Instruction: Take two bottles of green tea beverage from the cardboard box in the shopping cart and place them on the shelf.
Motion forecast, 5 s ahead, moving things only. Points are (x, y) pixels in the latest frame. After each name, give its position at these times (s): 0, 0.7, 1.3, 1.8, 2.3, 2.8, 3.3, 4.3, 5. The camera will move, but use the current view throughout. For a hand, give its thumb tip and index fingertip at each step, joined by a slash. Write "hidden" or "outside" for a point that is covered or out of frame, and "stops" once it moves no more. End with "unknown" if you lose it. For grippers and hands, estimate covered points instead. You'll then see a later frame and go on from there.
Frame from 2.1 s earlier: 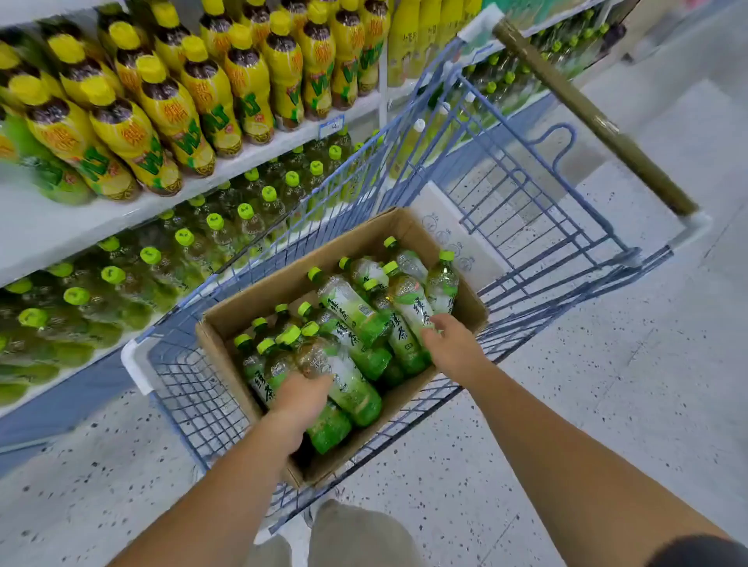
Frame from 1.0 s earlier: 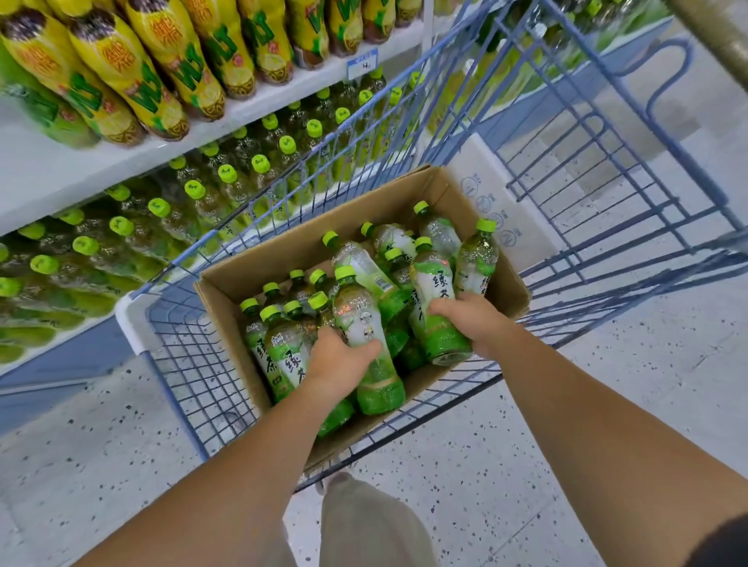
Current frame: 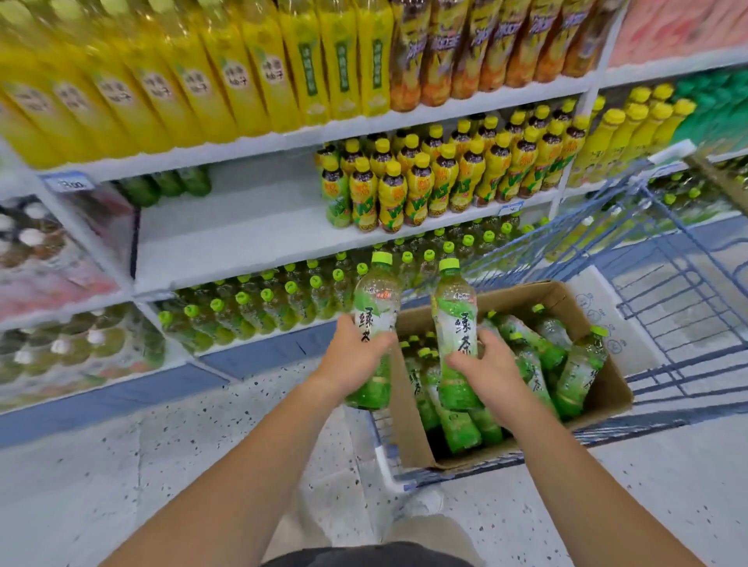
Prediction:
green tea bottle: (373, 331) (140, 248) (175, 224) (190, 227) (198, 215) (207, 183) (207, 175) (203, 170) (200, 173)
green tea bottle: (456, 333) (230, 242) (233, 217) (240, 217) (237, 211) (243, 177) (238, 167) (229, 163) (227, 163)
left hand: (390, 325)/(364, 318) (181, 257)/(162, 246) (205, 231)/(187, 221) (216, 220)/(198, 211) (229, 233)/(211, 216) (231, 195)/(223, 189) (232, 184)/(224, 185) (227, 180)/(216, 181) (225, 178)/(215, 178)
right hand: (443, 352)/(450, 333) (232, 267)/(248, 251) (236, 238)/(246, 217) (242, 229)/(249, 210) (245, 228)/(251, 211) (250, 192)/(257, 178) (247, 179)/(254, 165) (243, 177)/(245, 169) (244, 176)/(248, 169)

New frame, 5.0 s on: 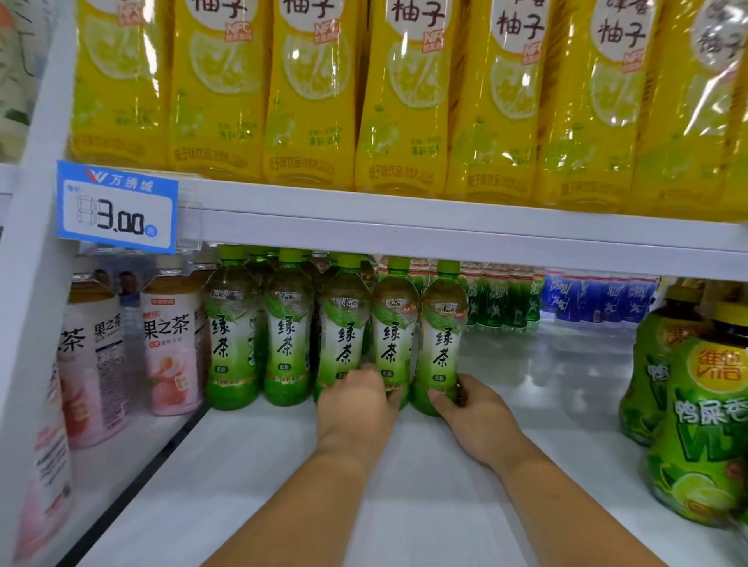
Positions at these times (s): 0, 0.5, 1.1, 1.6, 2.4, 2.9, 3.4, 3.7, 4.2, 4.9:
green tea bottle: (394, 333) (402, 351) stops
green tea bottle: (441, 337) (452, 355) stops
left hand: (401, 382)/(376, 379) (401, 388)/(389, 394) (488, 433)/(446, 453) unknown
right hand: (432, 389)/(436, 381) (450, 408)/(453, 396) (620, 537)/(597, 525) unknown

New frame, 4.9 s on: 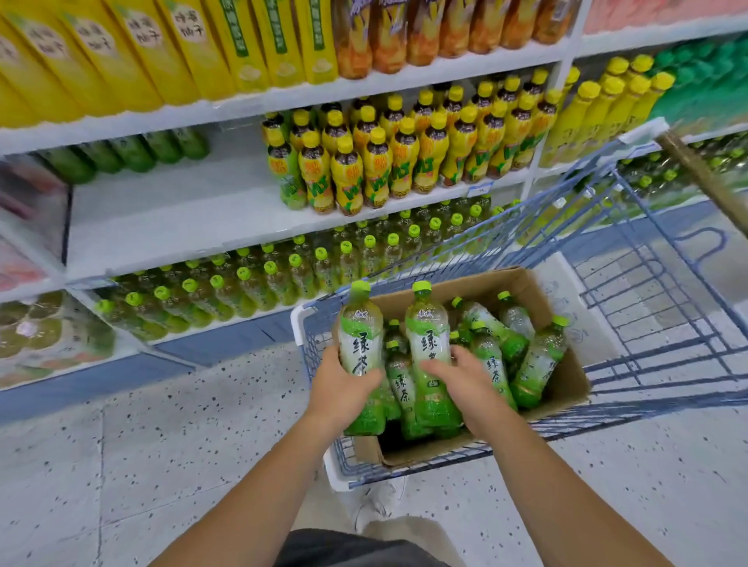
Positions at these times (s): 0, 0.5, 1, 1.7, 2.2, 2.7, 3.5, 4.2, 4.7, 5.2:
green tea bottle: (361, 358) (220, 306) (8, 243) (124, 204) (170, 194) (175, 192) (201, 135) (200, 125) (196, 126) (196, 131)
green tea bottle: (431, 355) (310, 289) (95, 233) (187, 197) (214, 188) (212, 187) (227, 135) (219, 129) stops
left hand: (383, 370)/(363, 352) (230, 293)/(220, 284) (38, 246)/(38, 241) (153, 214)/(141, 206) (195, 198)/(184, 189) (202, 210)/(196, 204) (222, 152)/(213, 151) (224, 140)/(213, 143) stops
right hand: (419, 362)/(427, 352) (283, 299)/(307, 285) (96, 256)/(119, 234) (195, 215)/(198, 198) (223, 198)/(227, 179) (227, 201)/(233, 185) (243, 147)/(250, 139) (243, 139)/(243, 130) (240, 136)/(241, 123) (242, 133)/(244, 119)

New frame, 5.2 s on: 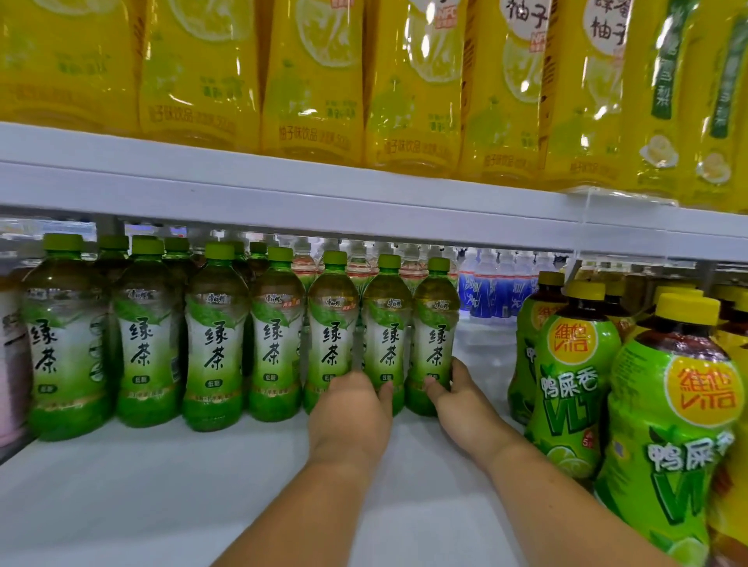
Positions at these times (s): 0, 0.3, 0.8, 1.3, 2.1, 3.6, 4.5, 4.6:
green tea bottle: (387, 333) (382, 360) stops
green tea bottle: (432, 336) (432, 361) stops
left hand: (390, 378)/(366, 394) (371, 405)/(365, 417) (313, 465)/(300, 444) outside unknown
right hand: (427, 376)/(429, 357) (429, 377)/(436, 366) (433, 448)/(427, 449) outside unknown

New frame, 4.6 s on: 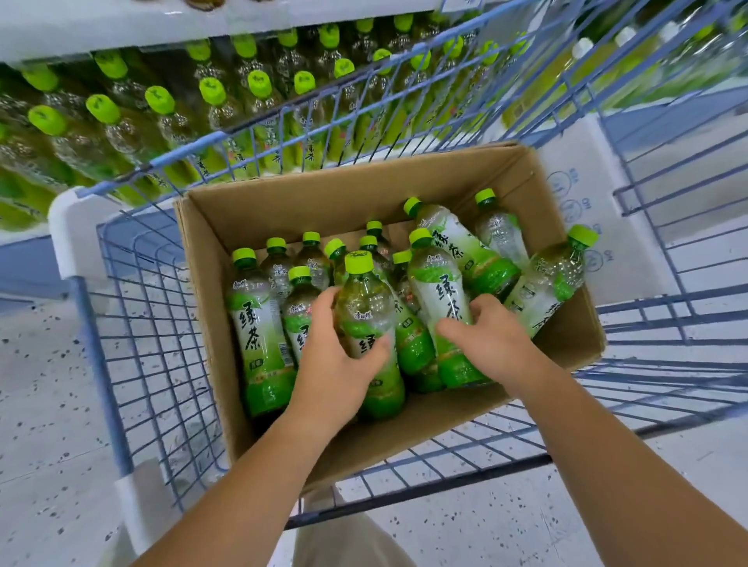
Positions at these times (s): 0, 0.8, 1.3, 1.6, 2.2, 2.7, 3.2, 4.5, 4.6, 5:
green tea bottle: (369, 333) (158, 225) hidden hidden outside outside outside outside outside outside
green tea bottle: (442, 307) (296, 235) outside outside outside outside outside outside outside outside
left hand: (389, 337)/(349, 287) (217, 207)/(201, 183) outside outside outside outside outside outside outside outside
right hand: (438, 319)/(460, 311) (299, 270)/(327, 254) outside outside outside outside outside outside outside outside

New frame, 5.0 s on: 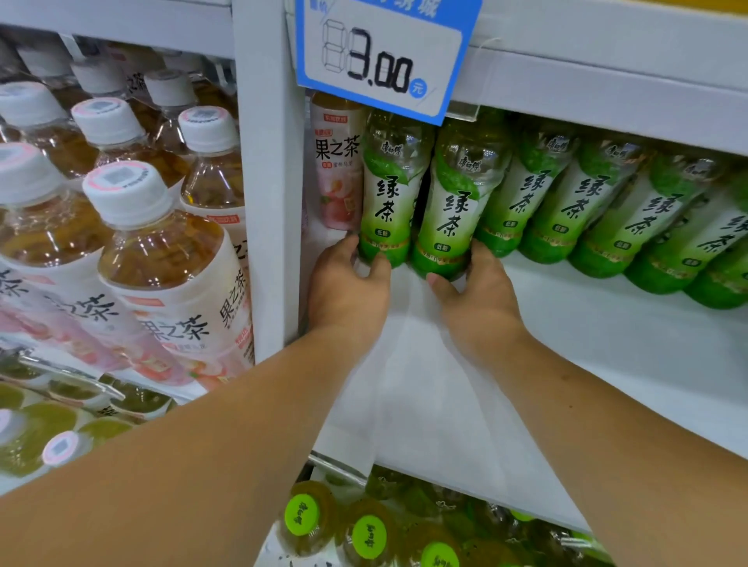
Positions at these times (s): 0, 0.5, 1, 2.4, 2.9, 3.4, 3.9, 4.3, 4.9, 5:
left hand: (381, 252)/(375, 241) (369, 290)/(370, 272) (418, 508)/(439, 473) unknown
right hand: (432, 273)/(451, 237) (461, 309)/(472, 286) outside unknown

